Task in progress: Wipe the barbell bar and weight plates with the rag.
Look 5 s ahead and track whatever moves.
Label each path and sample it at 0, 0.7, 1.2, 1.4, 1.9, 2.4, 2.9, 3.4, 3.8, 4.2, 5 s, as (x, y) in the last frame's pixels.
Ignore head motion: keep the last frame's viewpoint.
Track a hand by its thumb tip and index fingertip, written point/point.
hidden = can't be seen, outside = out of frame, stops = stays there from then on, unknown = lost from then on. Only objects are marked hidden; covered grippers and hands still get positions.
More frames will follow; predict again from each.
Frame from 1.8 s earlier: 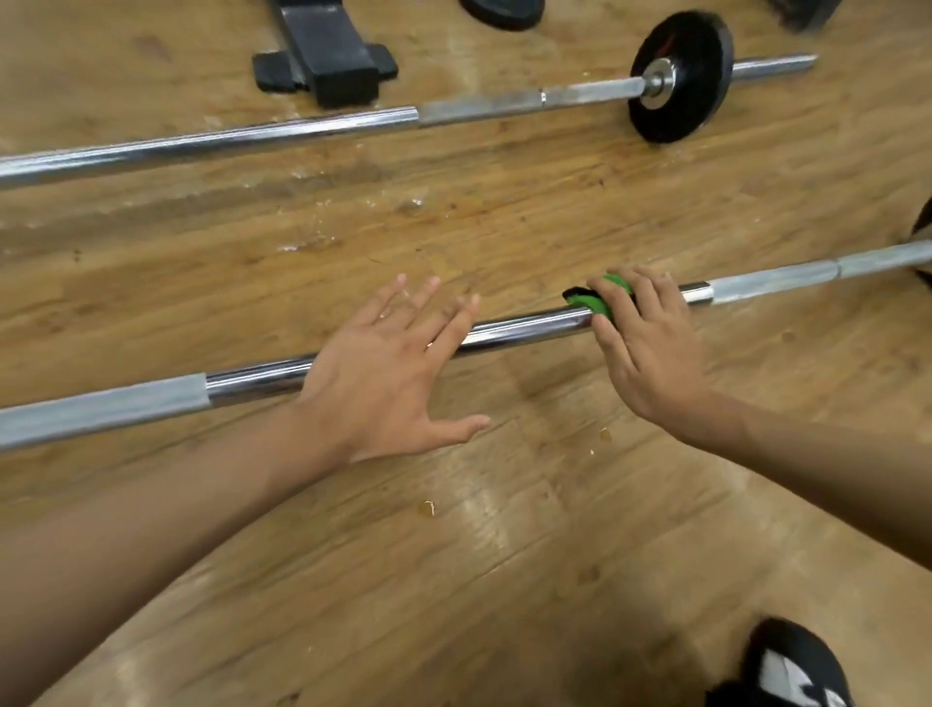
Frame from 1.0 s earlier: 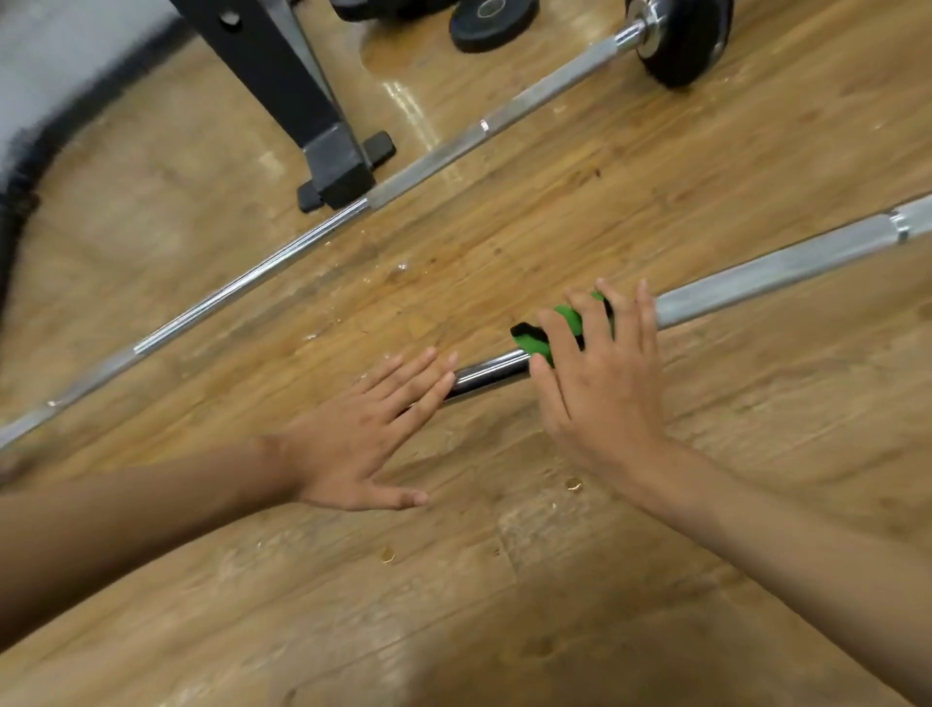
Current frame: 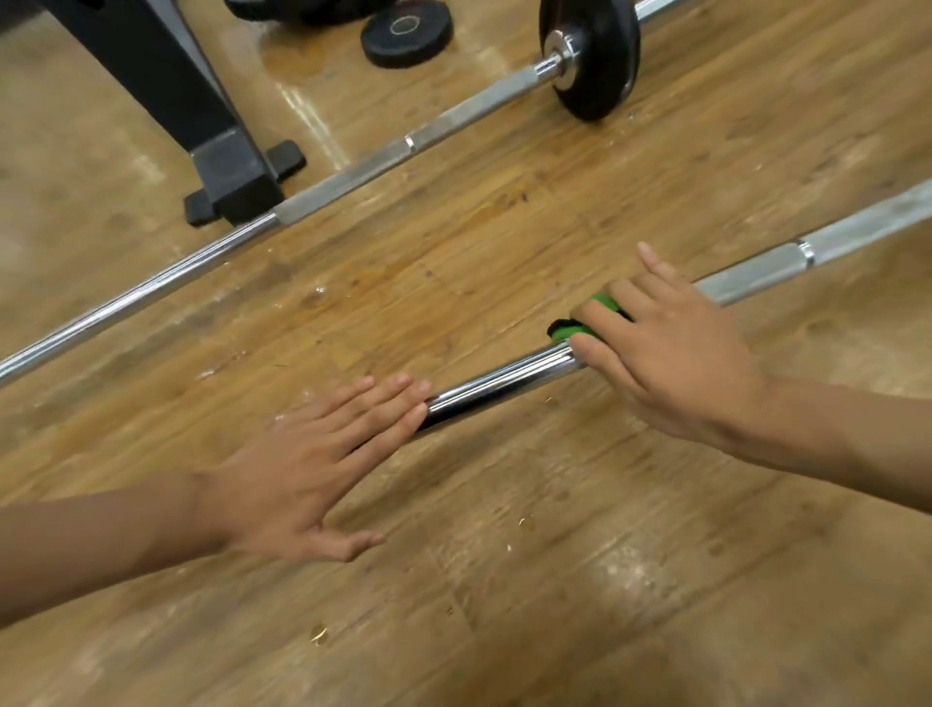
green and black rag: (585, 319) (496, 404) (582, 431) (515, 482) (552, 514) (521, 528) (572, 456) (570, 406) (491, 410) (526, 375) (608, 286)
steel barbell with large black cut-out plate: (459, 399) (459, 443) (489, 496) (492, 520) (513, 559) (503, 556) (498, 513) (481, 464) (464, 447) (479, 414) (464, 374)
left hand: (392, 518)/(418, 395) (411, 575)/(434, 434) (426, 671)/(452, 495) (436, 701)/(463, 516) outside/(478, 562) (443, 672)/(479, 553) (435, 646)/(464, 515) (420, 565)/(445, 457) (445, 512)/(456, 401) (442, 501)/(453, 387) (430, 468)/(437, 343)
right hand: (577, 313)/(596, 307) (504, 408)/(512, 386) (594, 411)/(606, 415) (531, 468)/(534, 451) (570, 507)/(569, 494) (569, 522)/(552, 482) (602, 451)/(589, 423) (599, 401)/(590, 376) (511, 412)/(498, 389) (544, 355)/(538, 348) (640, 275)/(632, 272)

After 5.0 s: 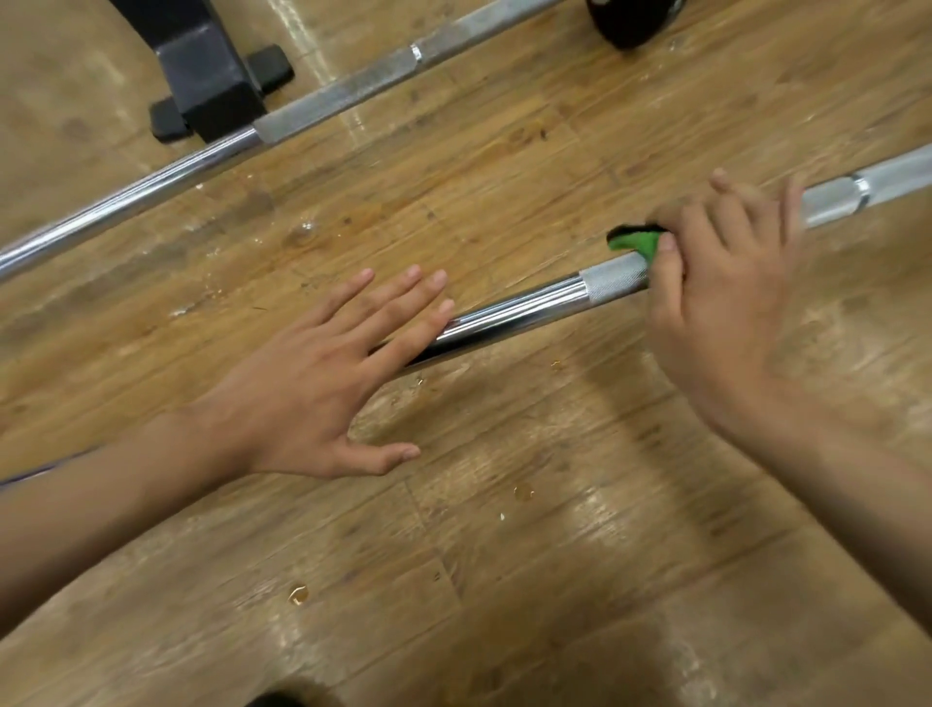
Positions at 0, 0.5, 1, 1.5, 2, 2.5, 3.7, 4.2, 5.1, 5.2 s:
green and black rag: (641, 241) (608, 252) (579, 299) (525, 366) (525, 414) (578, 426) (566, 541) (623, 542) (536, 461) (624, 404)
steel barbell with large black cut-out plate: (469, 331) (469, 330) (482, 356) (495, 400) (506, 453) (527, 468) (554, 587) (577, 590) (522, 500) (528, 468)
left hand: (426, 435)/(440, 293) (430, 442)/(442, 295) (438, 488)/(452, 329) (451, 547)/(465, 378) (467, 599)/(483, 425) (474, 640)/(488, 456) outside/(526, 569) outside/(531, 584) (479, 622)/(498, 468) (472, 584)/(492, 451)
right hand: (681, 229)/(670, 225) (633, 241)/(628, 243) (604, 273)/(604, 280) (549, 345)/(550, 346) (545, 415)/(545, 400) (606, 419)/(601, 410) (594, 546)/(594, 530) (664, 535)/(661, 528) (551, 472)/(547, 439) (645, 410)/(636, 371)

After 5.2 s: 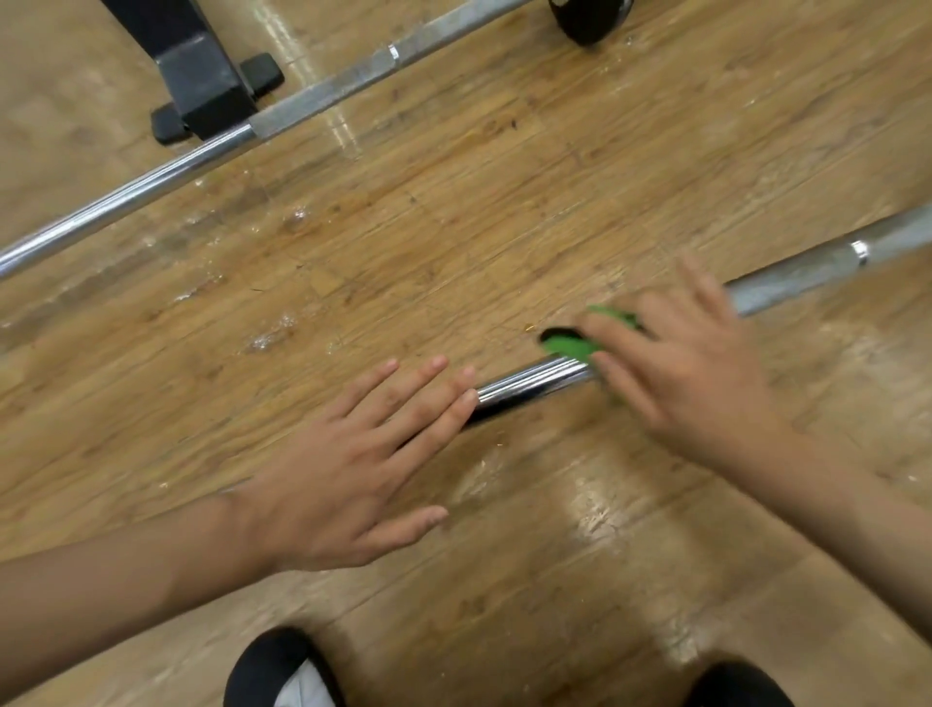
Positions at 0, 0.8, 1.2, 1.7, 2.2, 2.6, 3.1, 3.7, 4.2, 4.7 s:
green and black rag: (577, 340) (504, 275) (528, 247) (487, 245) (460, 236) (583, 185) (590, 208) (585, 215) (608, 204) (643, 227)
steel barbell with large black cut-out plate: (495, 396) (474, 312) (468, 290) (450, 279) (427, 273) (452, 265) (468, 279) (565, 248) (566, 244) (576, 267)
left hand: (449, 495)/(463, 382) (459, 373)/(462, 266) (453, 347)/(454, 243) (439, 323)/(444, 225) (435, 305)/(431, 204) (432, 307)/(428, 214) (455, 351)/(445, 232) (532, 364)/(540, 250) (526, 357)/(536, 242) (541, 405)/(552, 259)
right hand: (592, 340)/(588, 313) (514, 279)/(511, 258) (545, 226)/(547, 226) (504, 231)/(504, 215) (455, 242)/(452, 223) (585, 187)/(586, 177) (594, 206)/(586, 194) (599, 196)/(596, 189) (623, 195)/(618, 197) (672, 208)/(661, 207)

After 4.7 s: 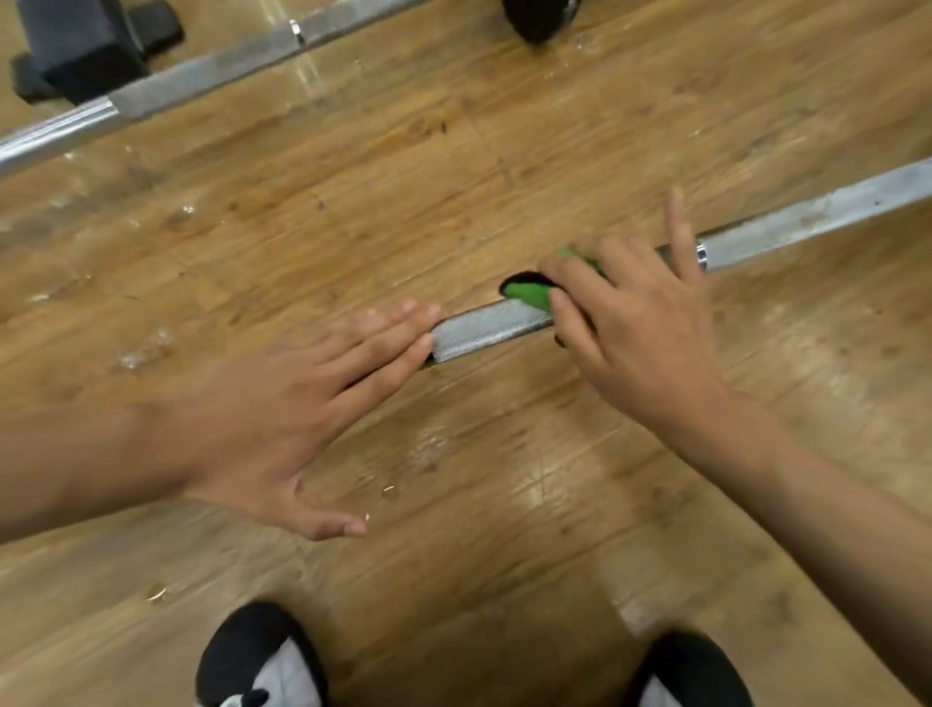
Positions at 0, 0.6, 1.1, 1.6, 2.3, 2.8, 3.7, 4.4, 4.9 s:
green and black rag: (539, 289) (668, 344) (671, 448) (702, 519) (693, 450) (728, 313) (668, 200) (455, 193) (463, 209)
steel barbell with large black cut-out plate: (454, 337) (503, 430) (545, 523) (570, 601) (540, 523) (494, 429) (441, 289) (401, 233) (416, 247)
left hand: (389, 507)/(426, 327) (426, 619)/(465, 445) (428, 658)/(501, 538) outside/(517, 610) (432, 636)/(495, 534) (422, 535)/(453, 425) (399, 381)/(418, 259) (388, 320)/(402, 193) (394, 354)/(409, 216)
right hand: (567, 276)/(563, 266) (701, 324)/(694, 339) (691, 436)/(691, 436) (712, 512)/(700, 489) (682, 451)/(680, 403) (744, 308)/(727, 296) (676, 197)/(672, 151) (452, 211)/(440, 175) (522, 191)/(517, 178)

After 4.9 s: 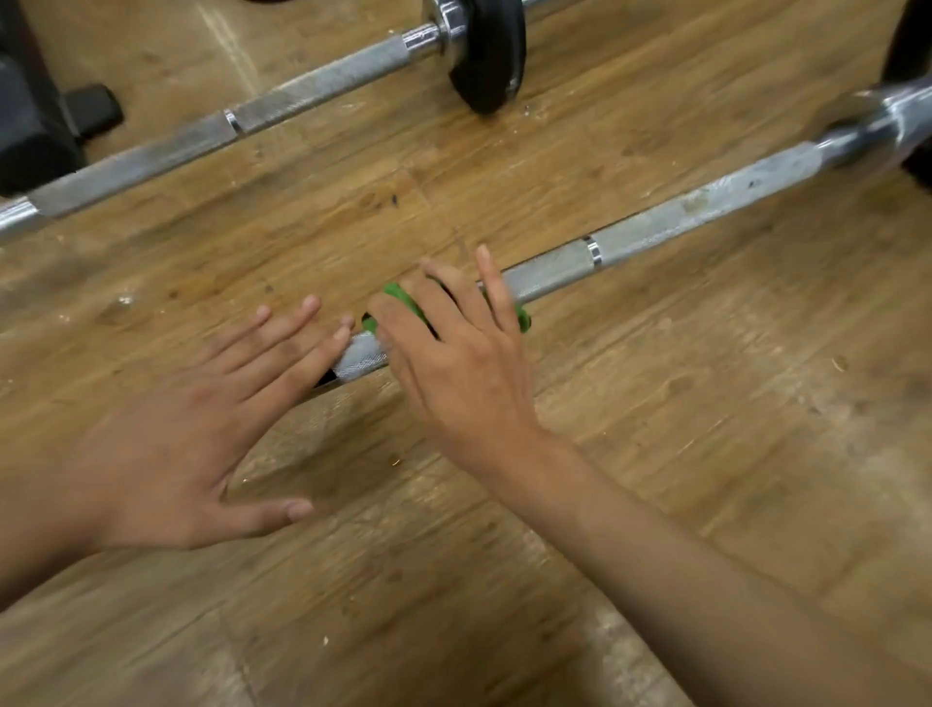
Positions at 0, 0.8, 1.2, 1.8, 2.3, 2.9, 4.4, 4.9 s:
green and black rag: (408, 306) (612, 412) (731, 438) (557, 495) (667, 367) (623, 303) (686, 254) (776, 225)
steel barbell with large black cut-out plate: (355, 359) (454, 516) (494, 587) (479, 562) (455, 490) (446, 420) (644, 307) (648, 304)
left hand: (331, 489)/(345, 326) outside/(417, 522) outside/(447, 606) outside/(426, 558) (380, 641)/(394, 490) (418, 554)/(398, 402) (614, 444)/(612, 291) (632, 444)/(610, 290)
right hand: (468, 287)/(463, 270) (635, 377)/(635, 397) (777, 413)/(746, 424) (588, 477)/(561, 459) (674, 359)/(668, 329) (628, 306)/(615, 287) (707, 260)/(687, 249) (797, 214)/(772, 203)

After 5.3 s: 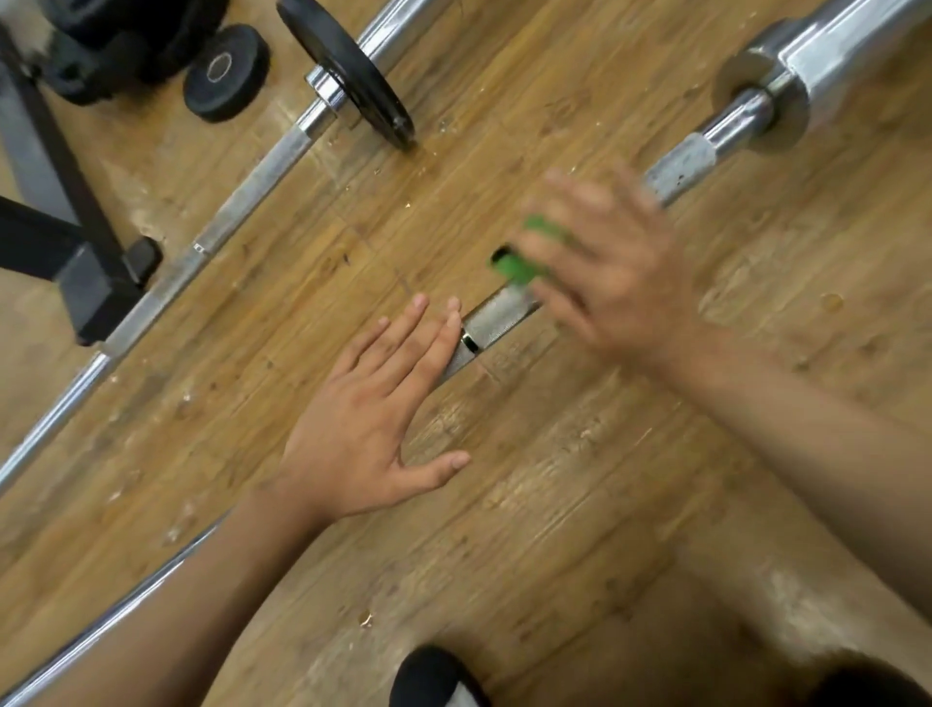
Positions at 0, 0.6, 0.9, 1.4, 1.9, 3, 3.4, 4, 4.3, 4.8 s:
green and black rag: (524, 257) (611, 192) (616, 159) (647, 128) (669, 198) (572, 166) (555, 209) (640, 321) (670, 352) (805, 301)
steel barbell with large black cut-out plate: (484, 327) (473, 303) (471, 304) (469, 307) (468, 306) (473, 302) (490, 325) (552, 396) (575, 430) (624, 468)
left hand: (474, 438)/(450, 310) (467, 418)/(436, 288) (465, 418)/(436, 289) (465, 417)/(436, 289) (464, 411)/(432, 284) (472, 421)/(439, 288) (489, 467)/(453, 317) (553, 563)/(512, 401) (569, 610)/(541, 437) (585, 644)/(585, 482)
right hand: (527, 255)/(518, 219) (578, 183)/(555, 169) (635, 144)/(619, 94) (674, 143)/(657, 97) (563, 190)/(553, 177) (580, 152)/(574, 140) (534, 204)/(522, 186) (655, 332)/(612, 286) (676, 315)/(662, 308) (850, 268)/(824, 262)

